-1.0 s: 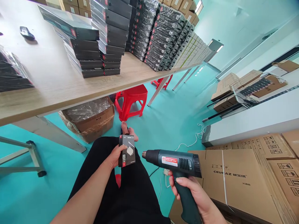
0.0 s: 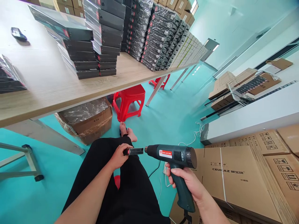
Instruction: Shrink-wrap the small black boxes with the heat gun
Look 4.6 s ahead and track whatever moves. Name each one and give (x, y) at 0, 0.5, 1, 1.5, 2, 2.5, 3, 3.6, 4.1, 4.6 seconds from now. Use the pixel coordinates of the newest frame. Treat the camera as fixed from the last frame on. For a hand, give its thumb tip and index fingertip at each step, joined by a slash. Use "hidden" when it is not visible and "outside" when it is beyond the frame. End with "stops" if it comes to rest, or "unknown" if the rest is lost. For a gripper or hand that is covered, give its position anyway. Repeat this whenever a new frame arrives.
dark teal heat gun: (175, 156) (158, 159) (170, 155) (172, 150) (160, 161) (165, 182) (152, 155) (158, 163) (158, 163) (169, 162)
small black box in clear film: (134, 151) (126, 151) (135, 151) (130, 148) (124, 155) (120, 155) (117, 159) (123, 155) (120, 148) (126, 150)
left hand: (126, 155)/(133, 148) (127, 155)/(134, 148) (127, 154)/(132, 147) (124, 153)/(128, 148) (120, 150)/(122, 149) (119, 145)/(124, 144) (121, 142)/(131, 146) (121, 141)/(131, 143) (117, 141)/(125, 142) (118, 141)/(126, 143)
right hand: (172, 169)/(166, 167) (160, 176)/(155, 172) (165, 167)/(161, 166) (168, 163)/(163, 161) (161, 180)/(156, 177) (172, 204)/(162, 198) (157, 175)/(151, 171) (165, 180)/(159, 176) (161, 181)/(154, 174) (165, 180)/(159, 176)

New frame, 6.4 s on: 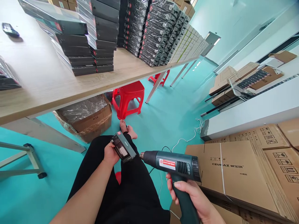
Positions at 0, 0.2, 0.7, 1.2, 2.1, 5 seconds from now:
dark teal heat gun: (175, 165) (167, 165) (169, 160) (150, 168) (161, 160) hidden
small black box in clear film: (123, 147) (123, 147) (120, 152) (123, 153) (123, 145) outside
left hand: (116, 146)/(117, 143) (117, 146)/(118, 142) (119, 139)/(129, 141) (120, 140)/(128, 140) (120, 139)/(127, 141) outside
right hand: (175, 184)/(167, 178) (168, 183)/(162, 177) (171, 175)/(164, 172) (158, 187)/(154, 186) (162, 177)/(155, 170) unknown

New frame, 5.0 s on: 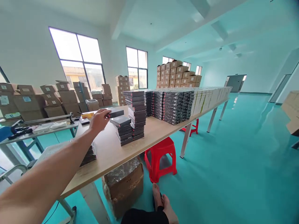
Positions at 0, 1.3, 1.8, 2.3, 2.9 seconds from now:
small black box in clear film: hidden (124, 186) outside outside outside
left hand: (109, 117)/(112, 111) (121, 197)/(123, 183) outside outside outside

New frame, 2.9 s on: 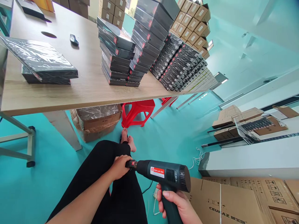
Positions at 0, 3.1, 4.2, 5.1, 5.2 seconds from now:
dark teal heat gun: (165, 174) (161, 177) (161, 168) (177, 176) (177, 175)
small black box in clear film: (131, 164) (123, 161) (125, 156) (128, 164) (128, 165)
left hand: (128, 168)/(134, 163) (125, 150)/(129, 155) (121, 146)/(129, 146) (128, 152)/(134, 156) (129, 152)/(134, 156)
right hand: (165, 189)/(158, 187) (164, 196)/(157, 191) (157, 189)/(152, 184) (174, 186)/(167, 182) (173, 185)/(166, 180)

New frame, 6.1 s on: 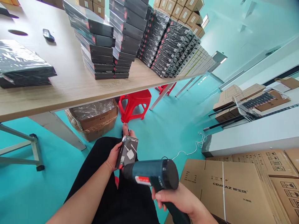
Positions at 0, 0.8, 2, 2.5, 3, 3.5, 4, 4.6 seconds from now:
dark teal heat gun: (152, 174) (152, 171) (168, 149) (162, 169) (166, 173) (171, 171) (161, 177) (174, 170)
right hand: (158, 189)/(153, 188) (156, 191)/(152, 190) (167, 163)/(162, 161) (165, 189)/(160, 185) (169, 192)/(161, 184) (166, 189)/(160, 189) (161, 195)/(157, 197) (171, 184)/(165, 178)

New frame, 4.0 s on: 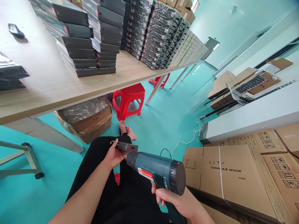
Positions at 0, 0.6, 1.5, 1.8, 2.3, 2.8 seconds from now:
dark teal heat gun: (156, 170) (170, 162) (152, 160) (161, 162) (173, 161) (174, 170)
small black box in clear film: (126, 147) (126, 147) (120, 146) (124, 145) stops
right hand: (157, 188)/(153, 191) (167, 175)/(161, 170) (153, 179)/(149, 181) (161, 180)/(156, 179) (170, 174)/(163, 169) (174, 187)/(167, 181)

